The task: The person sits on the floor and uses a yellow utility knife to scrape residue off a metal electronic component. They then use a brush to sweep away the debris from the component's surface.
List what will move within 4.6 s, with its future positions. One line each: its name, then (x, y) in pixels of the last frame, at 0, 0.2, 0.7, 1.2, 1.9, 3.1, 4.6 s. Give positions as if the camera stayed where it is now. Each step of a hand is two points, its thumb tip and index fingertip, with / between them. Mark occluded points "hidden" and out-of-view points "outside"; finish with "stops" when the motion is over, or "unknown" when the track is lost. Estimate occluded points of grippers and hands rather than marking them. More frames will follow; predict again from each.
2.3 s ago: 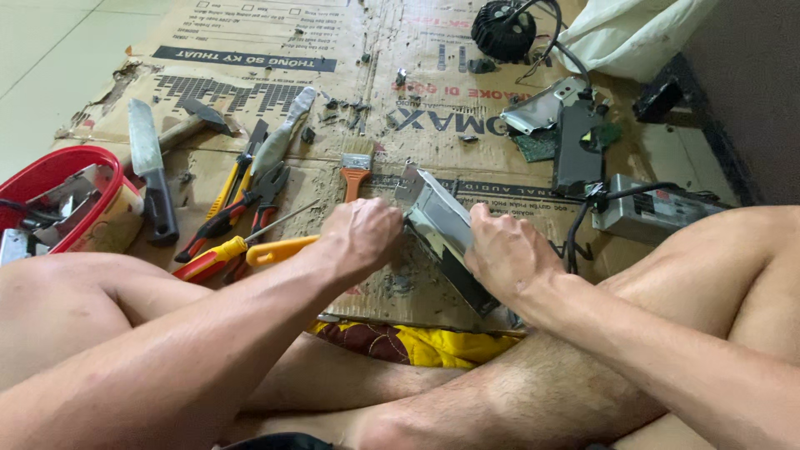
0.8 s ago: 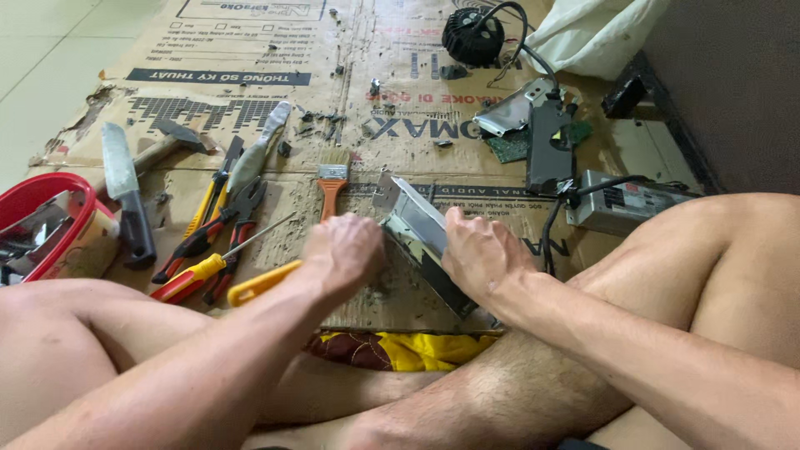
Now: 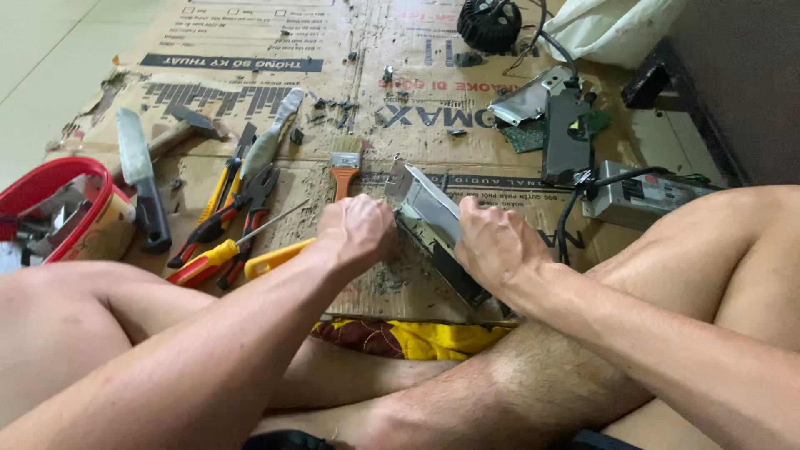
yellow-handled utility knife: (298, 251) (304, 259) (307, 270) (309, 251) (306, 263) (265, 265) (292, 263)
open metal component casing: (440, 233) (439, 234) (436, 232) (434, 234) (432, 231) (424, 250) (424, 254)
left hand: (365, 214)/(374, 234) (380, 229)/(380, 234) (392, 236)/(381, 250) (386, 218)/(378, 236) (392, 229)/(380, 235) (345, 250)/(350, 261) (370, 261)/(367, 270)
right hand: (465, 245)/(478, 218) (474, 235)/(474, 211) (476, 238)/(468, 215) (475, 239)/(469, 214) (474, 239)/(469, 206) (452, 274)/(461, 253) (465, 263)/(458, 241)

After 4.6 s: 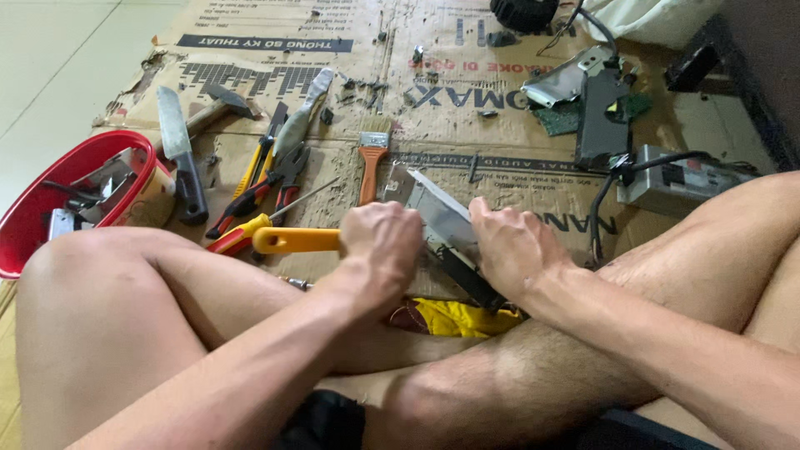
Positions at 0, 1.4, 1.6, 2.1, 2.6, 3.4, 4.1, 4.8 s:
yellow-handled utility knife: (320, 240) (322, 205) (326, 207) (348, 227) (319, 220) (310, 231) (298, 242) (323, 157)
left hand: (396, 241)/(392, 250) (394, 204)/(390, 215) (413, 224)/(406, 234) (429, 235)/(417, 243) (393, 227)/(390, 234) (387, 224)/(380, 238) (375, 232)/(371, 241) (383, 217)/(387, 230)

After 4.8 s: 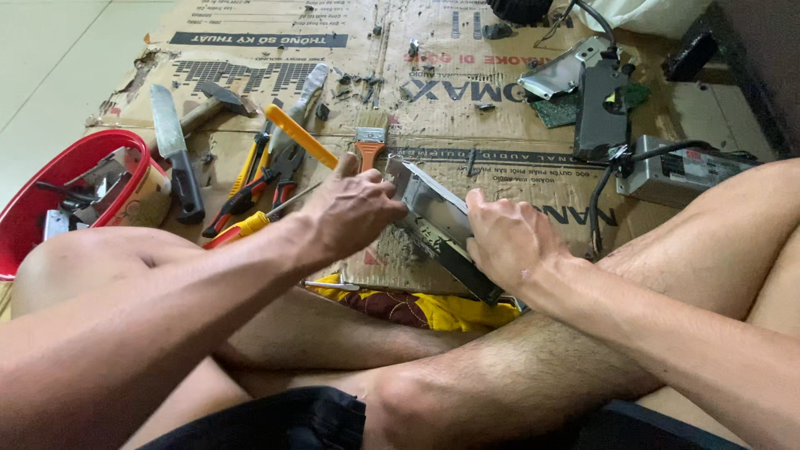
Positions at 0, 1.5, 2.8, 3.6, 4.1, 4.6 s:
yellow-handled utility knife: (319, 151) (302, 186) (317, 267) stops
open metal component casing: (448, 230) (447, 230) (476, 206) (486, 201) (435, 227) (423, 228)
left hand: (381, 212)/(385, 225) (378, 220)/(357, 233) (359, 270)/(351, 271) (363, 226)/(363, 239) (408, 216)/(407, 219) (396, 234)/(391, 226)
right hand: (476, 240)/(481, 212) (478, 240)/(483, 219) (486, 216)/(507, 198) (490, 197)/(504, 214) (474, 179)/(513, 174) (470, 216)/(455, 205)

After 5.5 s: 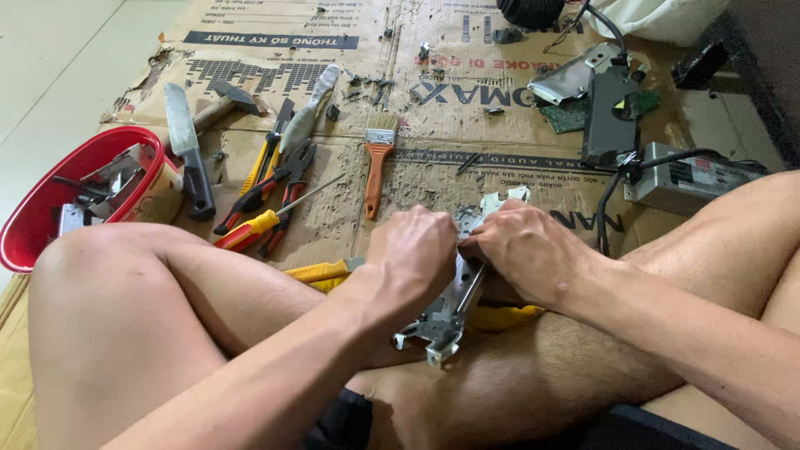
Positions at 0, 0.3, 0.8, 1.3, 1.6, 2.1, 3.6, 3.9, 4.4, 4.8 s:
open metal component casing: (459, 278) (462, 276) (458, 272) (467, 277) (467, 275) (480, 277) (466, 280) (471, 281) (480, 274) (480, 274)
left hand: (440, 238)/(437, 254) (453, 231)/(447, 248) (439, 233)/(440, 239) (463, 244)/(453, 254) (455, 237)/(449, 245) (477, 237)/(460, 248) (461, 244)/(455, 250) (455, 249)/(449, 250) (454, 247)/(454, 257) (460, 249)/(453, 262)
right hand: (486, 245)/(484, 257) (486, 256)/(480, 259) (493, 252)/(485, 262) (492, 244)/(483, 265) (496, 242)/(489, 264) (497, 245)/(487, 269) (493, 250)/(497, 271) (504, 248)/(501, 268) (494, 246)/(492, 266) (493, 247)/(494, 265)

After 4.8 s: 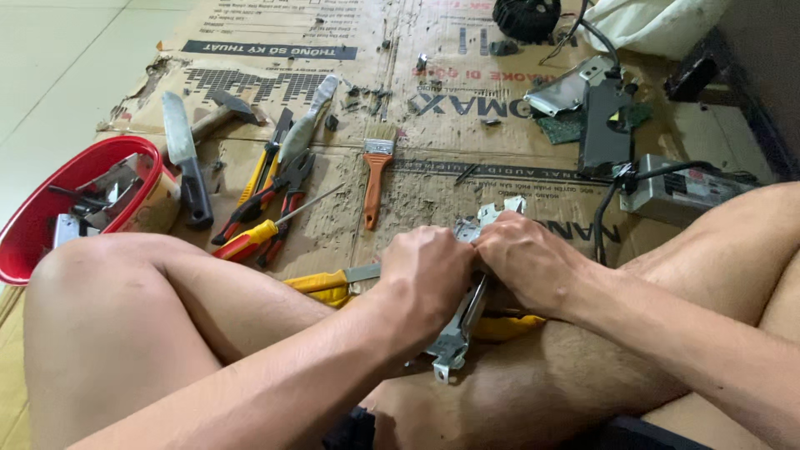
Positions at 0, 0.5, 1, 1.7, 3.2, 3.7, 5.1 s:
yellow-handled utility knife: (340, 278) (340, 278) (340, 278) (340, 278) (340, 278) (340, 278) (364, 276)
open metal component casing: (472, 288) (460, 291) (452, 290) (450, 293) (454, 292) (452, 292) (455, 274)
left hand: (452, 263)/(446, 276) (450, 258)/(447, 271) (436, 249)/(436, 273) (441, 249)/(442, 263) (453, 251)/(452, 268) (453, 258)/(449, 267) (369, 291)/(362, 276)
right hand: (485, 261)/(486, 279) (488, 264)/(486, 283) (484, 269)/(472, 280) (470, 273)/(466, 279) (476, 265)/(469, 277) (469, 266)/(468, 273) (469, 259)/(526, 232)

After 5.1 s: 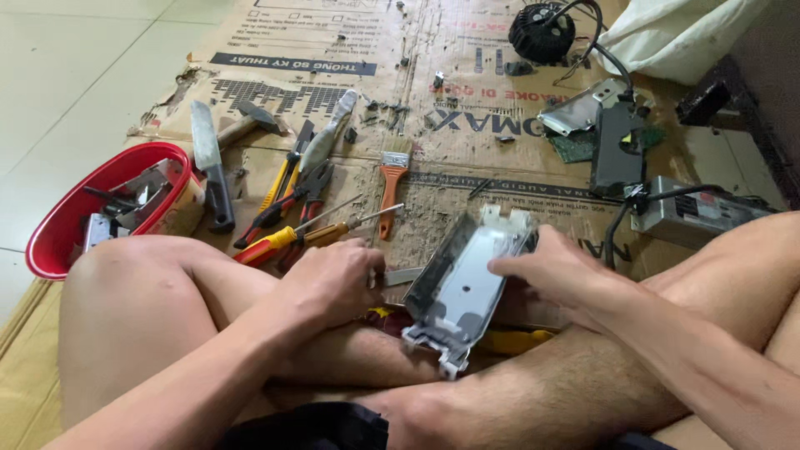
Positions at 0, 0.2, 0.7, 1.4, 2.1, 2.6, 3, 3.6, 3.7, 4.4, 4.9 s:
yellow-handled utility knife: (390, 279) (393, 283) (326, 276) (345, 267) (344, 276) (345, 276) (347, 277) (355, 273) (356, 277) (350, 257) (350, 264)
open metal component casing: (470, 283) (519, 213) (506, 263) stops
left hand: (386, 295)/(379, 280) (380, 286)/(380, 284) (399, 257)/(398, 256) (423, 248)/(408, 252) (429, 237)/(416, 252) (435, 245)/(413, 252) (425, 252)/(413, 261) (414, 246)/(414, 259) (419, 252)/(418, 264) (411, 248)/(411, 252) (418, 265)/(414, 262)
right hand: (485, 268)/(541, 244) (534, 211)/(547, 186) (494, 267)/(527, 252) (498, 239)/(532, 244) stops

